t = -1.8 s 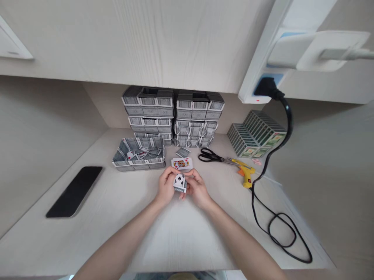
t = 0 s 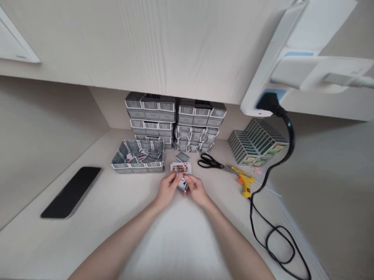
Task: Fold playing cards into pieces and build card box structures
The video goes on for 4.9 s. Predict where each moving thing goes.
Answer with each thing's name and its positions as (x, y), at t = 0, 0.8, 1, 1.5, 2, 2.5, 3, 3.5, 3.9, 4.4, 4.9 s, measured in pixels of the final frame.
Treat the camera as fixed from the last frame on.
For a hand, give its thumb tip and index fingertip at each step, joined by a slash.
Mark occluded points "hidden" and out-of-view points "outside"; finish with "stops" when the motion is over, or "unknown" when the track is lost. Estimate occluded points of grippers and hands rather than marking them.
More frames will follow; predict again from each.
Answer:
left hand: (181, 176)/(184, 177) (179, 175)/(185, 176) (180, 176)/(185, 176) (181, 180)/(183, 184) (180, 178)/(178, 186) (182, 182)/(183, 185) (183, 184)/(184, 186) (182, 183)/(182, 186) (177, 175)/(177, 178) (178, 177)/(178, 168) (176, 179)/(182, 172)
right hand: (185, 177)/(182, 184) (184, 177)/(181, 182) (184, 177)/(181, 183) (184, 179)/(184, 190) (186, 176)/(184, 185) (185, 179)/(185, 188) (188, 175)/(185, 185) (186, 177)/(187, 188) (183, 178)/(185, 177) (183, 178)/(182, 183) (183, 179)/(182, 174)

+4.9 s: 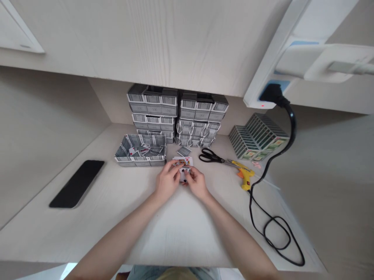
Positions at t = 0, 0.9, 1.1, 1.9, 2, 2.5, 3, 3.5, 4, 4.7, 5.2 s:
folded playing card piece: (183, 174) (183, 176) (183, 174) (190, 174) (192, 172) (193, 167) (187, 171) (186, 171) (185, 172) (186, 175) (190, 172)
left hand: (178, 171)/(184, 165) (178, 172)/(183, 168) (176, 171)/(179, 167) (172, 166)/(172, 164) (172, 166)/(171, 164) (185, 178)/(185, 171) (186, 182)/(184, 181) (183, 180)/(181, 181) (182, 181)/(180, 183) (185, 183)/(184, 183) (180, 175)/(179, 174)
right hand: (185, 172)/(183, 167) (186, 173)/(182, 175) (188, 171)/(184, 173) (197, 168)/(186, 172) (198, 167)/(188, 170) (201, 164)/(194, 165) (193, 170)/(190, 165) (193, 168)/(189, 165) (188, 171)/(185, 168) (185, 174)/(183, 172) (186, 175)/(190, 163)

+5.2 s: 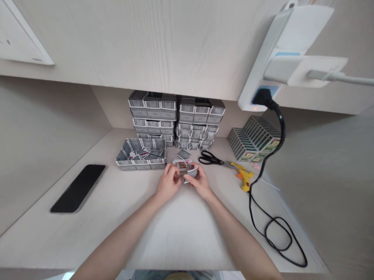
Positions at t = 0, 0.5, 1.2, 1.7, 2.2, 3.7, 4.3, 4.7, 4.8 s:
left hand: (180, 177)/(179, 176) (186, 177)/(183, 175) (187, 179)/(181, 164) (183, 179)/(185, 164) (182, 180)/(185, 166) (183, 180)/(184, 166) (184, 178)/(180, 164) (182, 174)/(183, 169) (182, 174)/(183, 170)
right hand: (186, 177)/(190, 165) (184, 179)/(188, 165) (193, 170)/(196, 162) (192, 171)/(190, 171) (191, 173)/(191, 174) (186, 178)/(188, 172) (189, 177)/(186, 170) (190, 174)/(189, 170) (190, 174)/(190, 171)

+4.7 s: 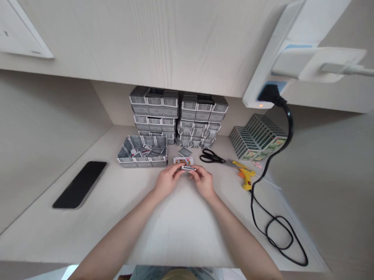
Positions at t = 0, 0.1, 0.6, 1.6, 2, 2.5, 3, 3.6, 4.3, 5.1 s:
folded playing card piece: (188, 168) (187, 169) (187, 171) (186, 174) (185, 175) (186, 177) (186, 178) (187, 178) (185, 172) (187, 173)
left hand: (183, 172)/(184, 167) (183, 172)/(184, 168) (184, 174)/(184, 173) (182, 168)/(185, 171) (182, 167)/(185, 173) (183, 171)/(183, 174) (185, 171)/(185, 175) (186, 168)/(187, 175) (187, 168)/(184, 172) (183, 162)/(187, 175)
right hand: (191, 172)/(190, 168) (191, 172)/(191, 169) (191, 172)/(192, 173) (192, 169)/(192, 173) (188, 173)/(189, 175) stops

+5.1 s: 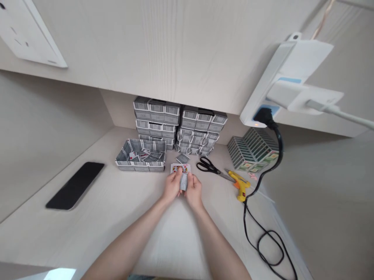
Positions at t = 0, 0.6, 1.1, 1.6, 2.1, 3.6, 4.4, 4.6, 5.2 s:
folded playing card piece: (183, 181) (188, 180) (190, 179) (189, 181) (189, 171) stops
red face playing card: (181, 168) (181, 168) (181, 168) (181, 168) (184, 166) (186, 190) (198, 182) (193, 186) (190, 194)
white card with red and yellow print: hidden hidden hidden hidden hidden hidden (179, 182) (179, 181) (187, 186)
left hand: (181, 170)/(183, 183) (187, 179)/(184, 189) (190, 181)/(183, 192) (183, 176)/(182, 187) (182, 180)/(182, 166) (180, 204)/(186, 179) (178, 190)/(177, 175) (179, 191)/(177, 176) (179, 187)/(180, 179)
right hand: (191, 174)/(185, 182) (192, 176)/(189, 184) (198, 176)/(192, 182) (197, 175)/(193, 183) (198, 176)/(195, 174) (199, 174)/(196, 172) (201, 182)/(200, 185) (194, 186)/(192, 184) (192, 188)/(190, 190)

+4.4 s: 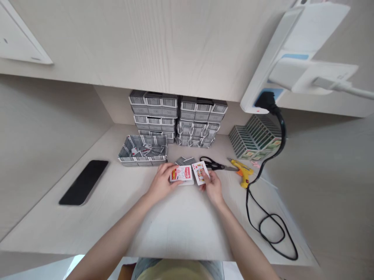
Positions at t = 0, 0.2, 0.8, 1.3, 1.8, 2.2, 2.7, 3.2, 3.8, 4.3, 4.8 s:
red face playing card: (200, 173) (196, 177) (193, 184) (193, 180) (191, 182) stops
white card with red and yellow print: (181, 173) (182, 173) (190, 177) (189, 174) (188, 180) (188, 183) stops
left hand: (181, 181)/(179, 167) (182, 183)/(180, 168) (182, 179)/(183, 171) (183, 177)/(179, 178) (181, 178)/(178, 182) (182, 181)/(176, 187) stops
right hand: (204, 172)/(203, 175) (196, 177)/(195, 175) (195, 179)/(193, 181) (196, 177)/(195, 179) (194, 179)/(194, 183) (194, 177)/(194, 185) (192, 180)/(192, 185) (191, 182)/(189, 179) (190, 183)/(188, 183) (190, 183)/(188, 185) (190, 183)/(189, 186)

